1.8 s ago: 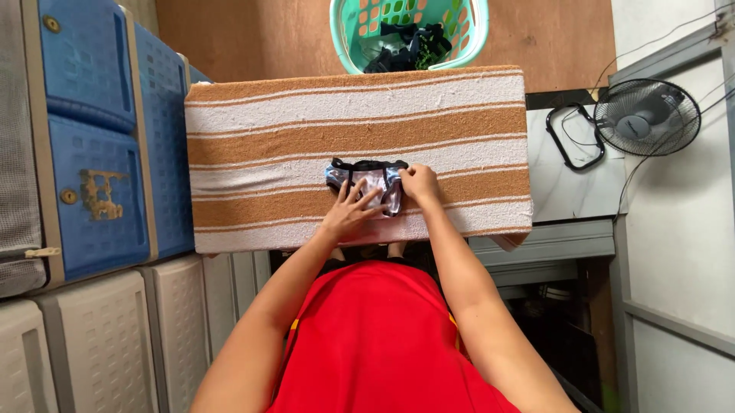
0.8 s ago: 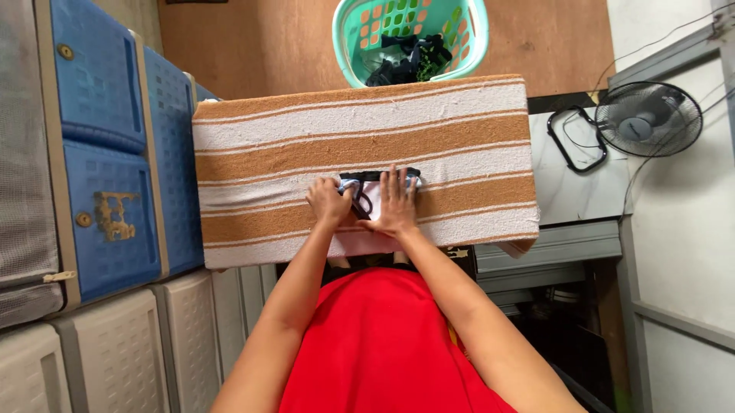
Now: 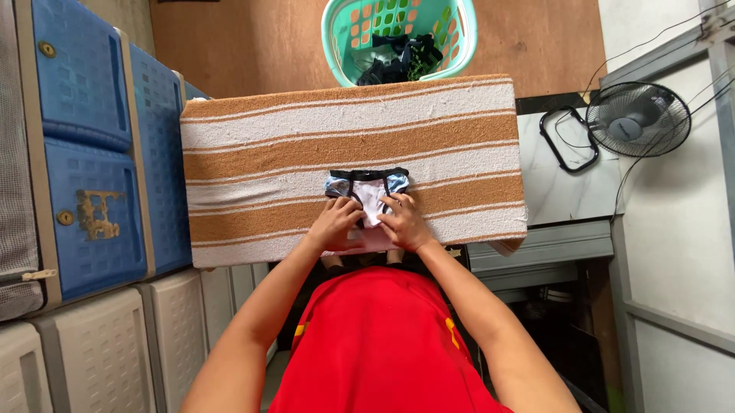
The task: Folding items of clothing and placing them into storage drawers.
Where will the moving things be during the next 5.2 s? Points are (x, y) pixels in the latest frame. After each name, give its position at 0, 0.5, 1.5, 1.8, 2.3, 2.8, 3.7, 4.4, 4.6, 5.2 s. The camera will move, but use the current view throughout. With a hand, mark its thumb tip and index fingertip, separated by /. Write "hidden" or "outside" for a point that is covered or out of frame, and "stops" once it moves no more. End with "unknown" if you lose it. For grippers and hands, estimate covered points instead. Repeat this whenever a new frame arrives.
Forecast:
blue patterned underwear with black waistband: (367, 193) (363, 191) (397, 197) (402, 196) (401, 192) (396, 194) (403, 200) (392, 223) (373, 235) (264, 332)
left hand: (364, 243)/(365, 214) (362, 191)/(354, 198) (406, 200)/(398, 197) (423, 201)/(417, 195) (403, 206)/(404, 187) (389, 194)/(374, 191) (393, 208)/(399, 194) (391, 236)/(386, 215) (375, 245)/(367, 219) (235, 359)/(227, 347)
right hand: (380, 225)/(379, 216) (374, 182)/(376, 180) (377, 237)/(383, 203) (386, 241)/(398, 208) (413, 200)/(416, 193) (392, 207)/(403, 200) (414, 181)/(417, 186) (398, 217)/(393, 210) (380, 228)/(363, 233) (272, 325)/(260, 315)

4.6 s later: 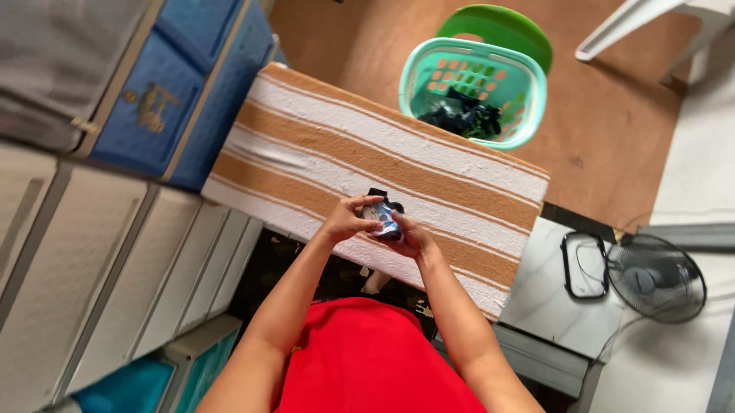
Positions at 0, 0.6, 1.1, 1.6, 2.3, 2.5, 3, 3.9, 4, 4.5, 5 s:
blue patterned underwear with black waistband: (382, 217) (247, 257) (202, 270) (219, 253) (211, 259) (216, 255) (250, 214) hidden hidden hidden hidden
wide white plastic drawer: (217, 266) (217, 266) (217, 266) (217, 266) (220, 265) (200, 283) (200, 283) (195, 259) (201, 255) (199, 276) (199, 276)
left hand: (381, 227)/(384, 201) (209, 271)/(207, 259) (179, 305)/(182, 299) (210, 273)/(206, 272) (247, 278)/(242, 277) (245, 280)/(247, 276) (248, 272)/(245, 268) (197, 268)/(198, 271) (200, 267)/(204, 271) (210, 288)/(201, 285) (180, 312)/(177, 301)
right hand: (393, 211)/(375, 212) (257, 253)/(251, 240) (209, 259)/(203, 257) (222, 244)/(217, 243) (211, 249)/(208, 248) (213, 244)/(209, 240) (245, 204)/(243, 202) (217, 222)/(224, 219) (222, 220)/(225, 215) (227, 253)/(225, 245) (227, 250)/(229, 239)

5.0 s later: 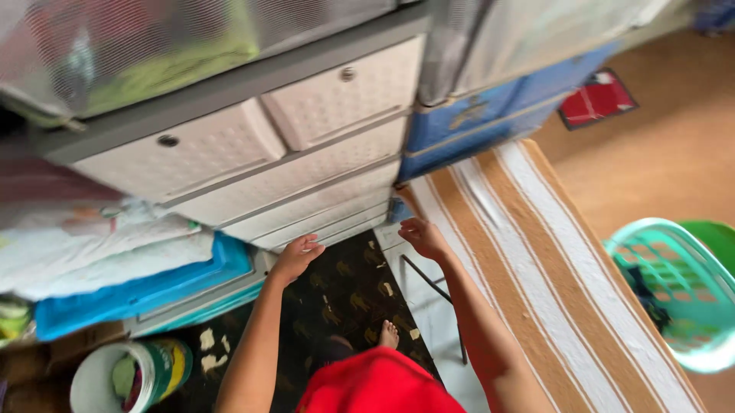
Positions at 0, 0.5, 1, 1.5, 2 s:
left hand: (322, 248)/(318, 237) (409, 250)/(408, 233) (550, 294)/(556, 274) (591, 320)/(590, 294) (595, 315)/(594, 293)
right hand: (400, 232)/(402, 225) (508, 294)/(510, 286) (635, 405)/(640, 395) outside outside

